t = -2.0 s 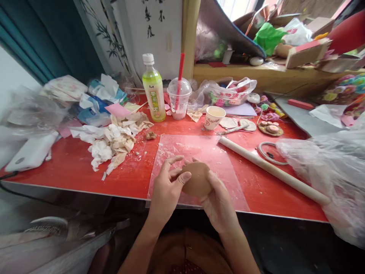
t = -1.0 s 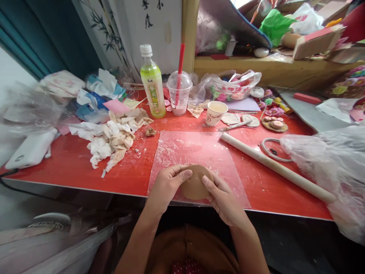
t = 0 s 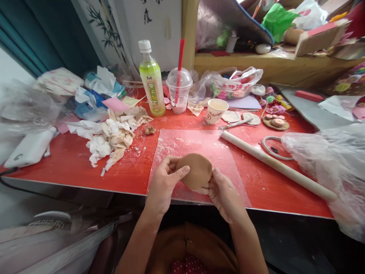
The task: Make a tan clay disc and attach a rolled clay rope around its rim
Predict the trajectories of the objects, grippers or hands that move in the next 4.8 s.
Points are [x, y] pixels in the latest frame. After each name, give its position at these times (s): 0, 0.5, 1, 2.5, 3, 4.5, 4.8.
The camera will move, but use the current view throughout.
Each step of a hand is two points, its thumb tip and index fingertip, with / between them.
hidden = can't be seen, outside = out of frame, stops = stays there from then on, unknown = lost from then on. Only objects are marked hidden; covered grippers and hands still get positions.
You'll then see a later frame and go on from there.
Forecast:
tan clay disc: [194, 170] [193, 173] [196, 173] [195, 176] [198, 175] [197, 180] [199, 179]
left hand: [190, 166]/[185, 162] [192, 168]/[188, 164] [194, 167]/[190, 171] [192, 163]/[188, 174] [191, 162]/[187, 174] [193, 165]/[191, 172] [197, 169]/[193, 173]
right hand: [210, 168]/[194, 164] [202, 173]/[199, 166] [203, 172]/[198, 169] [198, 176]/[195, 170] [201, 176]/[198, 170] stops

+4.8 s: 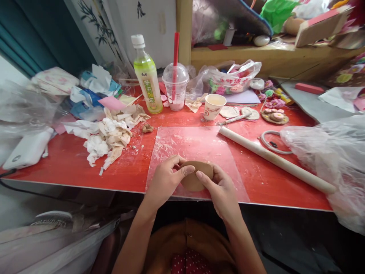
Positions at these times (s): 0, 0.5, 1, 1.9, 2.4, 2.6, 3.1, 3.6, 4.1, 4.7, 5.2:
tan clay disc: [196, 175] [200, 165] [204, 165] [218, 176] [207, 174] [201, 172] [197, 171] [195, 170] [193, 169] [192, 169] [190, 168]
left hand: [194, 165]/[190, 170] [198, 182]/[202, 170] [198, 167]/[193, 156] [220, 206]/[226, 168] [187, 162]/[195, 153] [183, 160]/[199, 150] [170, 164]/[188, 147] [170, 165]/[187, 147] [169, 163]/[187, 146] [166, 164]/[184, 148] [163, 163]/[182, 149]
right hand: [197, 172]/[196, 166] [238, 159]/[200, 151] [213, 167]/[206, 154] [240, 163]/[217, 142] [222, 158]/[211, 140] [215, 158]/[229, 133] [208, 165]/[208, 145] [200, 171]/[203, 148] [208, 163]/[220, 138] [211, 161]/[229, 133] [173, 206]/[184, 162]

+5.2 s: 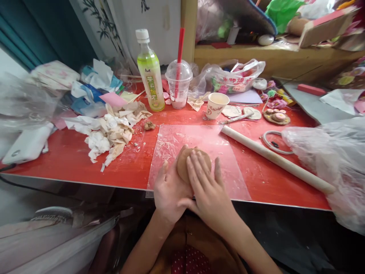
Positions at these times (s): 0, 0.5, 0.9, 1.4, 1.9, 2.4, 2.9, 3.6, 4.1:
tan clay disc: [193, 166] [194, 165] [196, 173] [195, 173] [195, 178] [200, 177] [201, 181] [199, 179] [198, 167]
left hand: [167, 161]/[185, 147] [177, 159]/[191, 153] [189, 159]/[198, 155] [194, 162]/[200, 155] [188, 158]/[197, 155] [185, 164]/[195, 156] [184, 162]/[195, 158] [193, 164]/[199, 160] [192, 161]/[192, 158]
right hand: [176, 203]/[188, 160] [178, 225]/[176, 179] [205, 160]/[205, 143] [200, 164]/[198, 149] [198, 168]/[188, 163] [204, 163]/[193, 164] [201, 167]/[191, 168] [199, 167]/[194, 158] [213, 155]/[211, 142]

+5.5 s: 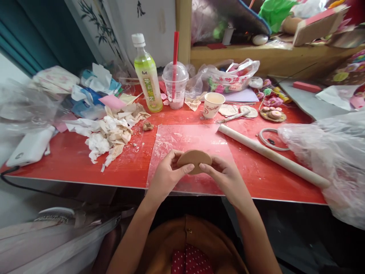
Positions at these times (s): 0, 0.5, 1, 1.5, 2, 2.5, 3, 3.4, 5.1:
tan clay disc: [194, 161] [198, 165] [197, 169] [183, 169] [185, 165] [181, 163] [181, 165] stops
left hand: [195, 165]/[189, 158] [192, 168]/[196, 160] [163, 158]/[175, 138] [166, 150]/[177, 133] [169, 148]/[176, 135] [162, 146]/[172, 130] [160, 149]/[172, 132] stops
right hand: [200, 165]/[199, 167] [231, 157]/[201, 151] [204, 152]/[202, 129] [235, 80]/[221, 78] [219, 88]/[209, 97] [197, 175]/[179, 152] [195, 186]/[182, 157] [195, 182]/[187, 155] [220, 159]/[203, 135]

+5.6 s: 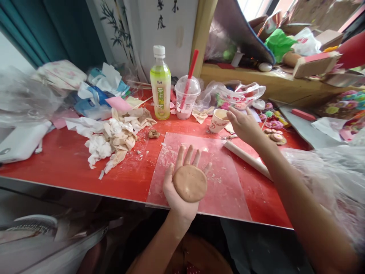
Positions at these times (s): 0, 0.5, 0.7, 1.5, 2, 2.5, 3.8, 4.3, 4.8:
right hand: [228, 114]/[223, 111] [231, 110]/[221, 114] [221, 135]/[206, 129] [195, 195]/[181, 176] [191, 197]/[178, 177] [189, 193]/[179, 172] [200, 218]/[189, 188] [227, 111]/[225, 106] [230, 114]/[223, 113]

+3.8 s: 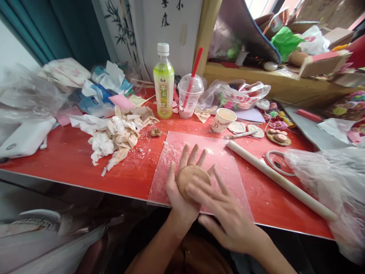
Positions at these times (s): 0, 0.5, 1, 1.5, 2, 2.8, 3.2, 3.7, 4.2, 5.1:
right hand: [202, 216]/[192, 187] [232, 109]/[229, 105] [234, 113]/[227, 112] [210, 203]/[201, 178] [208, 200]/[198, 178] [202, 213]/[193, 181] [209, 226]/[201, 190] [209, 210]/[207, 177] [205, 204]/[200, 178] [264, 156]/[244, 131]

